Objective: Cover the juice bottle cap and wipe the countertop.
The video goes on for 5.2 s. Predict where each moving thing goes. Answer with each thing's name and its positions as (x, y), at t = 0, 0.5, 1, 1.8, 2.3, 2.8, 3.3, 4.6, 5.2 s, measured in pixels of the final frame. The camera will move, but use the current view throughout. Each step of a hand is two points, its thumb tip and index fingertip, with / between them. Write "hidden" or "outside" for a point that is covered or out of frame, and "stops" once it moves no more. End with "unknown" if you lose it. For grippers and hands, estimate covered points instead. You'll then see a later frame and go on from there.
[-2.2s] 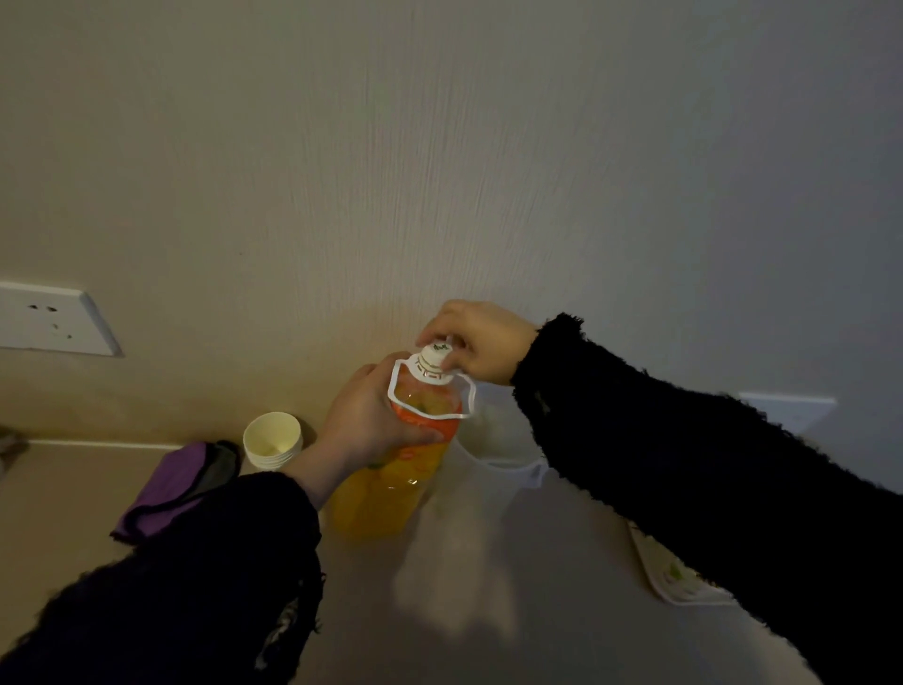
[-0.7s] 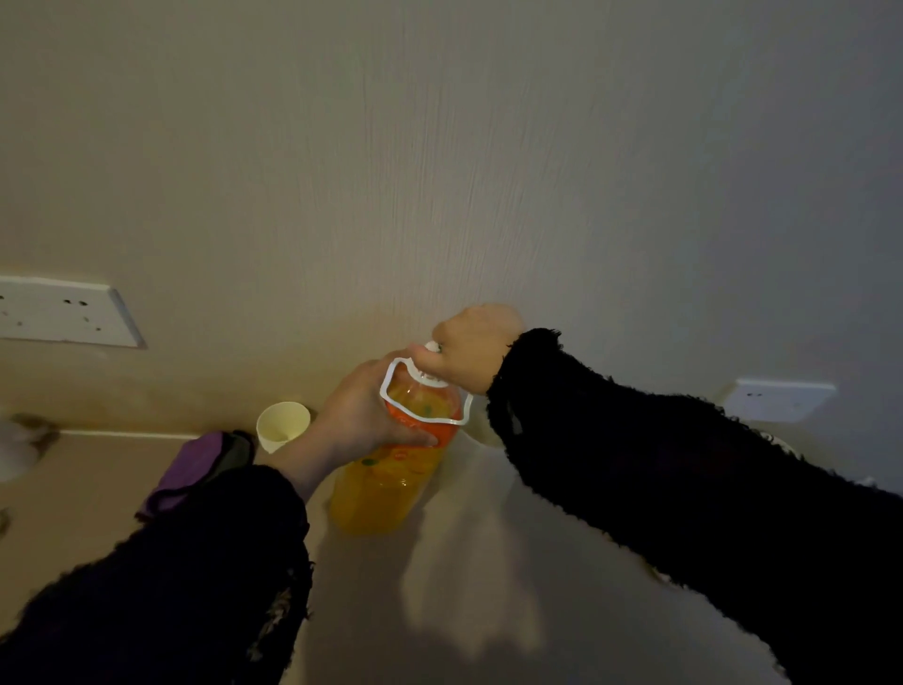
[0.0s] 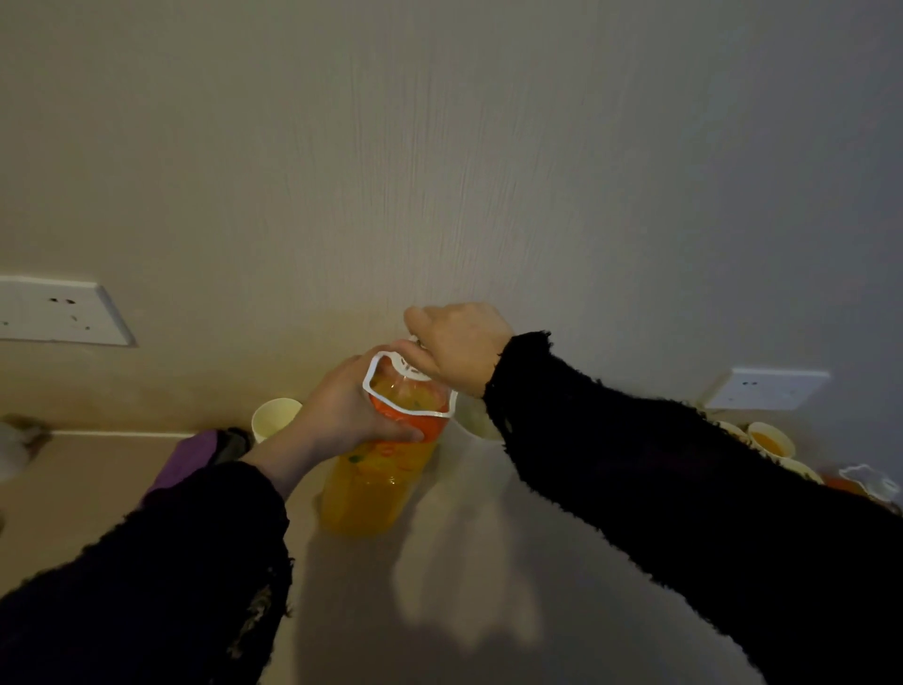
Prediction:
large orange juice bottle: (381, 452) (385, 437) (373, 410) stops
white bottle cap: (416, 343) (403, 337) (374, 321) stops
purple and grey cloth: (198, 455) (198, 455) (198, 455) (198, 455) (198, 455) (206, 457) (210, 468) (454, 563) (509, 627)
left hand: (437, 433)/(415, 356) (431, 422)/(399, 350) (394, 399)/(379, 339) (347, 431)/(309, 378) (278, 498)/(265, 484) (243, 491)/(241, 497) (250, 505)/(240, 512) (391, 489)/(398, 504) (403, 549)/(399, 547)
right hand: (385, 332)/(412, 324) (389, 310)/(415, 310) (572, 316)/(533, 332) (521, 337)/(479, 358) (404, 449)/(379, 480) (430, 491)/(411, 517) (405, 508)/(390, 528) (445, 523)/(450, 527) (523, 594)/(536, 577)

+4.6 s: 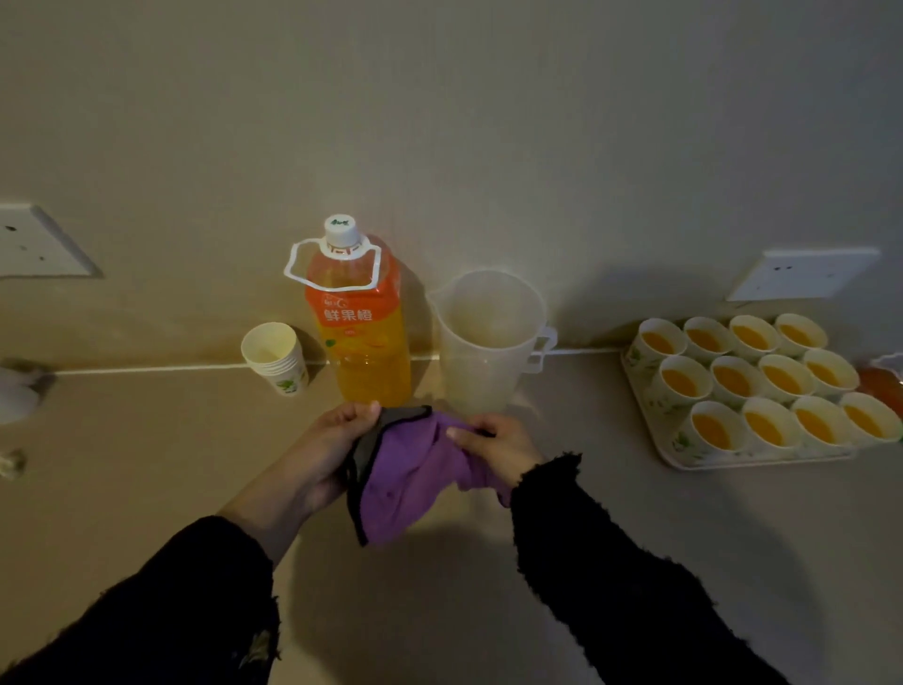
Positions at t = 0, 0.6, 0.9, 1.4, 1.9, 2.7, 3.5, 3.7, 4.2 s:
purple and grey cloth: (412, 466) (497, 523) (495, 508) (522, 512) (581, 475) (541, 509) (602, 508) stops
left hand: (382, 403)/(390, 416) (403, 459)/(400, 458) (462, 381)/(447, 391) (482, 456)/(471, 449) (526, 514)/(531, 476) (483, 444)/(483, 448) (567, 346)/(547, 345) (563, 328)/(546, 344) (527, 362)/(549, 371)
right hand: (443, 432)/(448, 436) (528, 493)/(542, 478) (493, 520)/(497, 483) (521, 490)/(559, 466) (572, 451)/(583, 435) (518, 552)/(505, 542) (564, 535)/(565, 519) (565, 523)/(564, 505) (563, 510)/(570, 475)

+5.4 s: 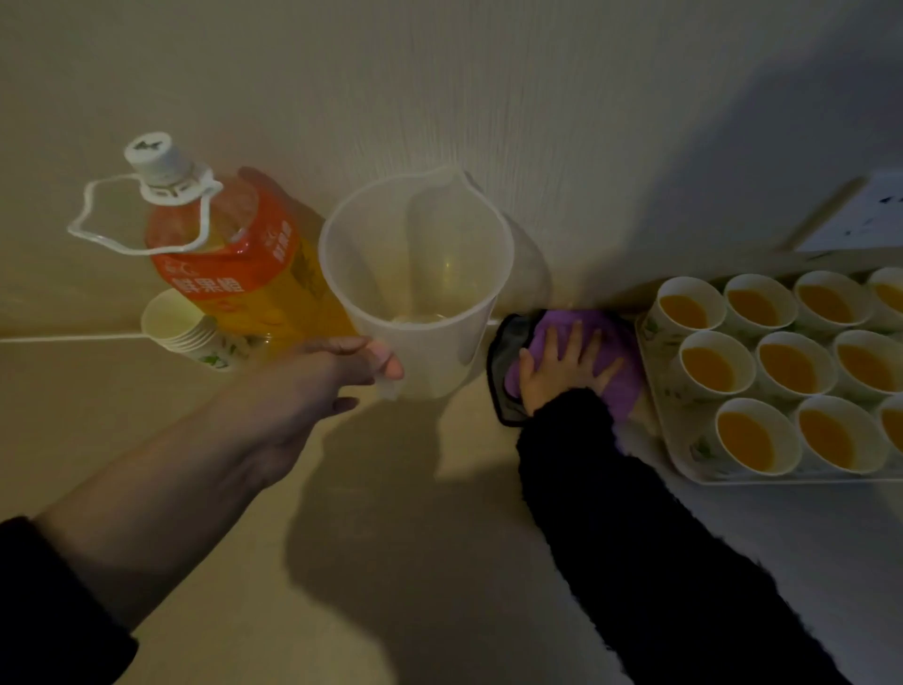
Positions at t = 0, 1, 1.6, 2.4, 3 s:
purple and grey cloth: (564, 364) (518, 406) (579, 416) (580, 461) (583, 523)
clear plastic pitcher: (418, 280) (384, 271) (386, 284) (431, 319) (464, 306)
left hand: (388, 344)/(402, 369) (359, 330)/(371, 373) (363, 336)/(372, 367) (440, 377)/(451, 386) (540, 339)/(547, 339)
right hand: (526, 353)/(553, 328) (473, 412)/(481, 374) (527, 411)/(555, 394) (533, 454)/(555, 417) (533, 508)/(561, 455)

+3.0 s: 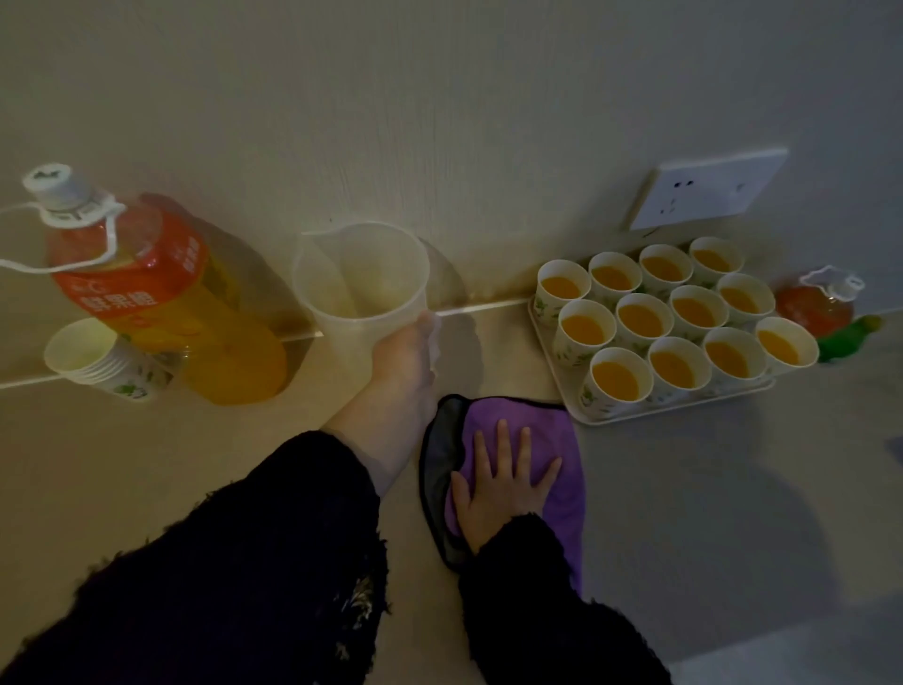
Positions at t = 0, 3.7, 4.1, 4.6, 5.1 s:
large orange juice bottle: (162, 292) (70, 335) (137, 307) (185, 322) (194, 306)
white bottle cap: (55, 185) outside (40, 157) (58, 163) (73, 168)
purple and grey cloth: (504, 477) (282, 434) (307, 493) (341, 541) (341, 545)
left hand: (436, 316)/(441, 316) outside outside (6, 44)/(24, 86) (38, 93)/(19, 113)
right hand: (459, 472)/(481, 425) (213, 447)/(217, 425) (262, 530)/(260, 522) (296, 584)/(291, 553) (294, 582)/(291, 560)

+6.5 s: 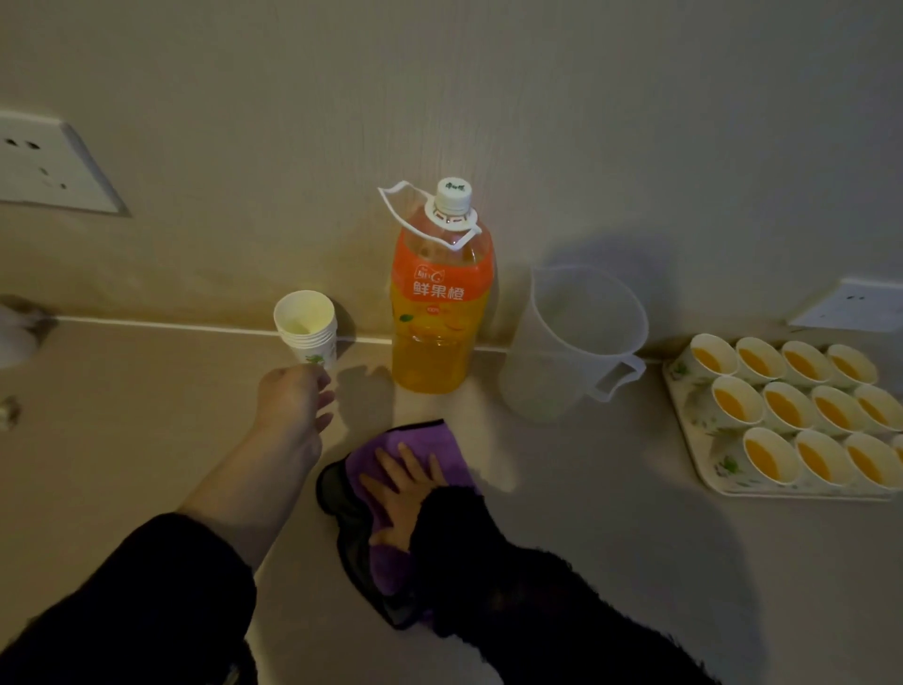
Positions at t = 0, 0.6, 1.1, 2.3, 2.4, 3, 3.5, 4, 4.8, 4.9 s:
purple and grey cloth: (395, 506) (382, 473) (377, 466) (323, 449) (327, 476) (339, 512) (322, 586) (467, 627) (668, 593) (686, 593)
stack of empty paper cups: (308, 328) (302, 315) (309, 312) (289, 336) (301, 343) (322, 329) stops
left hand: (322, 375)/(325, 371) (333, 338)/(280, 329) (332, 326)/(289, 289) (313, 348)/(263, 302) (325, 361)/(282, 318) (354, 348)/(281, 293) (288, 342)/(218, 309) (449, 420)/(394, 377) (547, 507)/(496, 459) (542, 511)/(493, 462)
right hand: (371, 537)/(364, 471) (334, 487)/(347, 435) (328, 472)/(351, 457) (266, 459)/(291, 432) (263, 483)/(291, 455) (265, 530)/(289, 499) (257, 602)/(281, 529) (417, 651)/(435, 598) (634, 573)/(633, 528) (649, 569)/(654, 531)

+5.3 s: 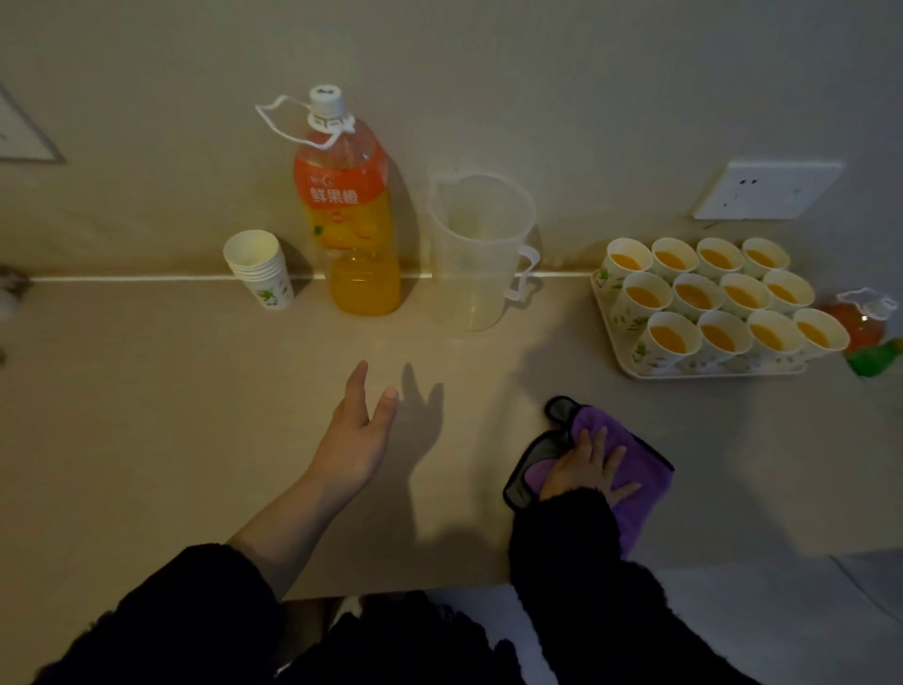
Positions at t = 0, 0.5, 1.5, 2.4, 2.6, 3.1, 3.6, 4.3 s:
purple and grey cloth: (593, 469) (392, 464) (375, 359) (356, 339) (374, 320) (380, 321) (360, 340) (377, 241)
left hand: (392, 387)/(364, 357) (341, 368)/(332, 362) (364, 293)/(362, 289) (312, 209)/(319, 248) (314, 345)/(331, 287) (294, 279)/(286, 231) (265, 293)/(286, 277) (235, 165)/(247, 162)
right hand: (575, 455)/(583, 429) (384, 426)/(376, 418) (369, 302)/(367, 295) (449, 236)/(428, 240) (424, 218)/(443, 201) (492, 248)/(485, 233) (470, 323)/(471, 302) (499, 180)/(493, 172)

